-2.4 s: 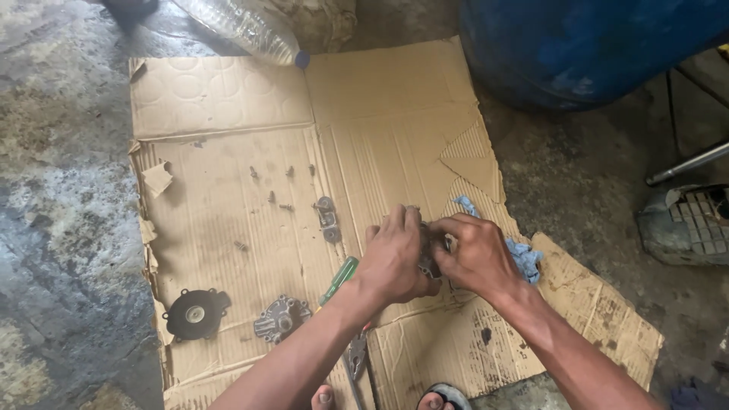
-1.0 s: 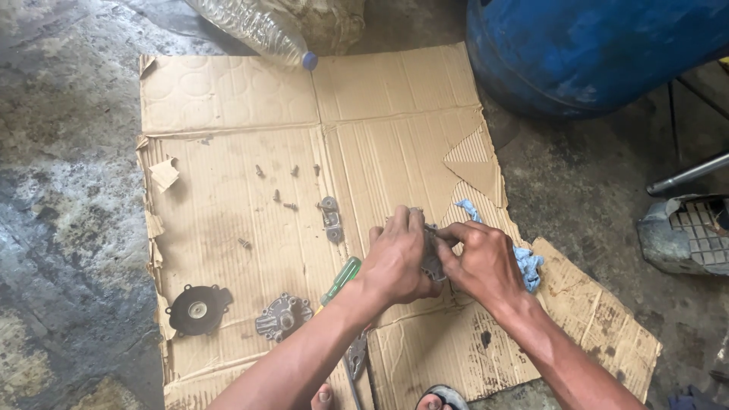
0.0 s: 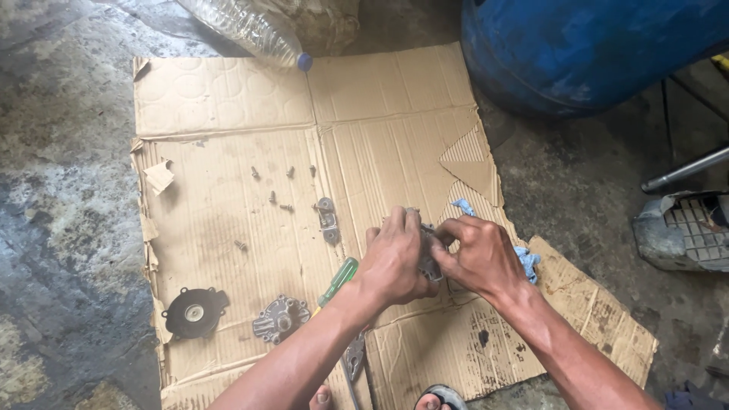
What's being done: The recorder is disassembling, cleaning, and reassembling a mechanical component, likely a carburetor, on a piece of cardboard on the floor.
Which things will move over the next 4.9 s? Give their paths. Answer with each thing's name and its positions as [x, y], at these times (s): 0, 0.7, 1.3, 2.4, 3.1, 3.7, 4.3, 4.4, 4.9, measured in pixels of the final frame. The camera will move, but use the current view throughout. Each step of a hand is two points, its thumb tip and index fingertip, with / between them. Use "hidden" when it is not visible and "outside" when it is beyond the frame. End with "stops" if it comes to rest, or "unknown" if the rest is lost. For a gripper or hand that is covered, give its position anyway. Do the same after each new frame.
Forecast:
round metal carburetor body: [427, 253] [430, 253] [429, 251] [433, 252] [434, 252] [435, 253] [422, 261] [423, 262] [428, 268]
left hand: [429, 289]/[415, 227] [432, 289]/[412, 218] [435, 287]/[414, 224] [440, 289]/[417, 225] [440, 290]/[417, 228] [439, 291]/[416, 226] [429, 301]/[404, 232] stops
right hand: [437, 243]/[437, 233] [437, 239]/[441, 231] [436, 238]/[438, 231] [439, 238]/[444, 232] [439, 238]/[439, 229] [438, 236]/[441, 233] [464, 271]/[457, 257] [453, 290]/[442, 274] [462, 277]/[464, 271]

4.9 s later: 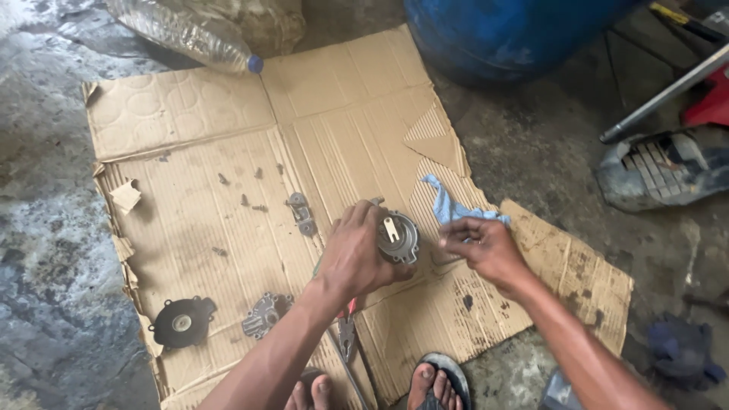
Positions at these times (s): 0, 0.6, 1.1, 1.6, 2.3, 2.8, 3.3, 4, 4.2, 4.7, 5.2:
round metal carburetor body: [396, 236] [404, 235] [396, 237] [390, 230] [390, 230] [390, 230] [390, 230] [390, 230] [390, 230] [377, 239] [380, 240]
small metal screw: hidden hidden hidden hidden hidden hidden hidden [398, 239] [398, 240] [415, 228] [394, 227]
left hand: [409, 272]/[381, 210] [407, 243]/[396, 218] [405, 243]/[396, 222] [401, 240]/[409, 230] [401, 233]/[399, 226] [399, 235]/[398, 226] [399, 238]/[403, 229] [387, 231]/[394, 218] [386, 229]/[395, 218] [395, 279]/[365, 213] [399, 271]/[372, 210]
right hand: [438, 244]/[440, 239] [447, 230]/[436, 228] [433, 208]/[410, 217] [422, 242]/[399, 213] [411, 253]/[418, 234] [407, 254]/[408, 243] [411, 250]/[409, 238] [406, 243]/[403, 228] [405, 242]/[403, 229] [416, 226]/[415, 220] [398, 232]/[396, 219]

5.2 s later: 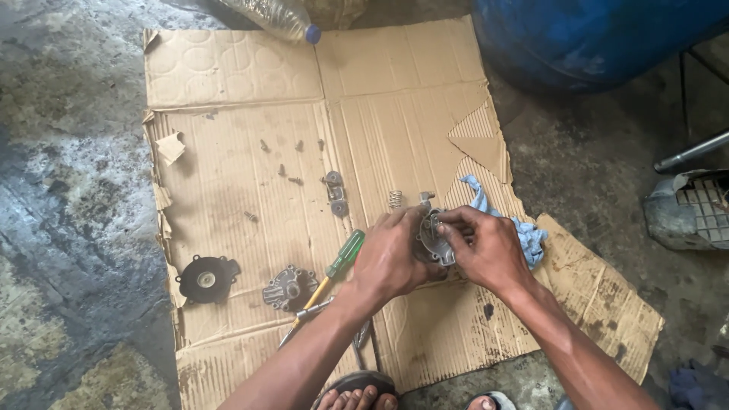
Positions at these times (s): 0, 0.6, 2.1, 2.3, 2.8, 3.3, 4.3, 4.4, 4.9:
round metal carburetor body: [435, 237] [425, 237] [423, 239] stops

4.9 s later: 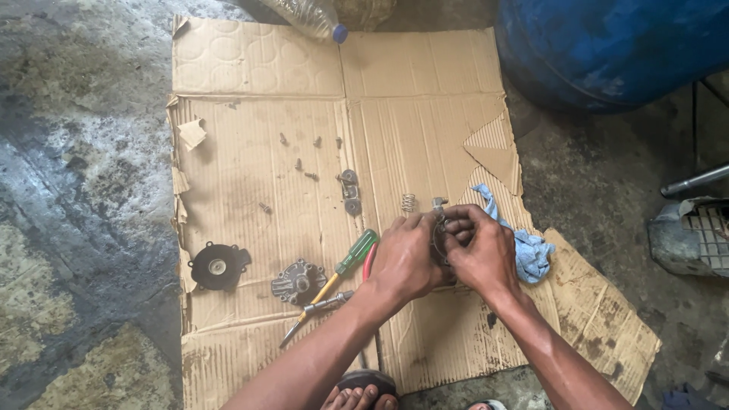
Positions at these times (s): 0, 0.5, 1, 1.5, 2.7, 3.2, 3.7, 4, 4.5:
round metal carburetor body: [442, 241] [455, 227] [450, 265] [455, 243] stops
green-handled screwdriver with yellow shaft: [347, 261] [347, 261] [352, 242] [585, 179] [530, 194] [516, 200] [498, 227] [503, 220] [475, 205]
left hand: [444, 269]/[435, 212] [443, 271]/[436, 238] [455, 278]/[437, 250] [461, 276]/[439, 227] [459, 280]/[452, 234] stops
right hand: [447, 236]/[450, 216] [384, 239]/[359, 224] [385, 234]/[365, 219] [633, 152]/[620, 148] [538, 191]/[548, 164] [523, 201]/[531, 171] [493, 241]/[509, 205] [491, 230]/[523, 190] [479, 193]/[506, 174]

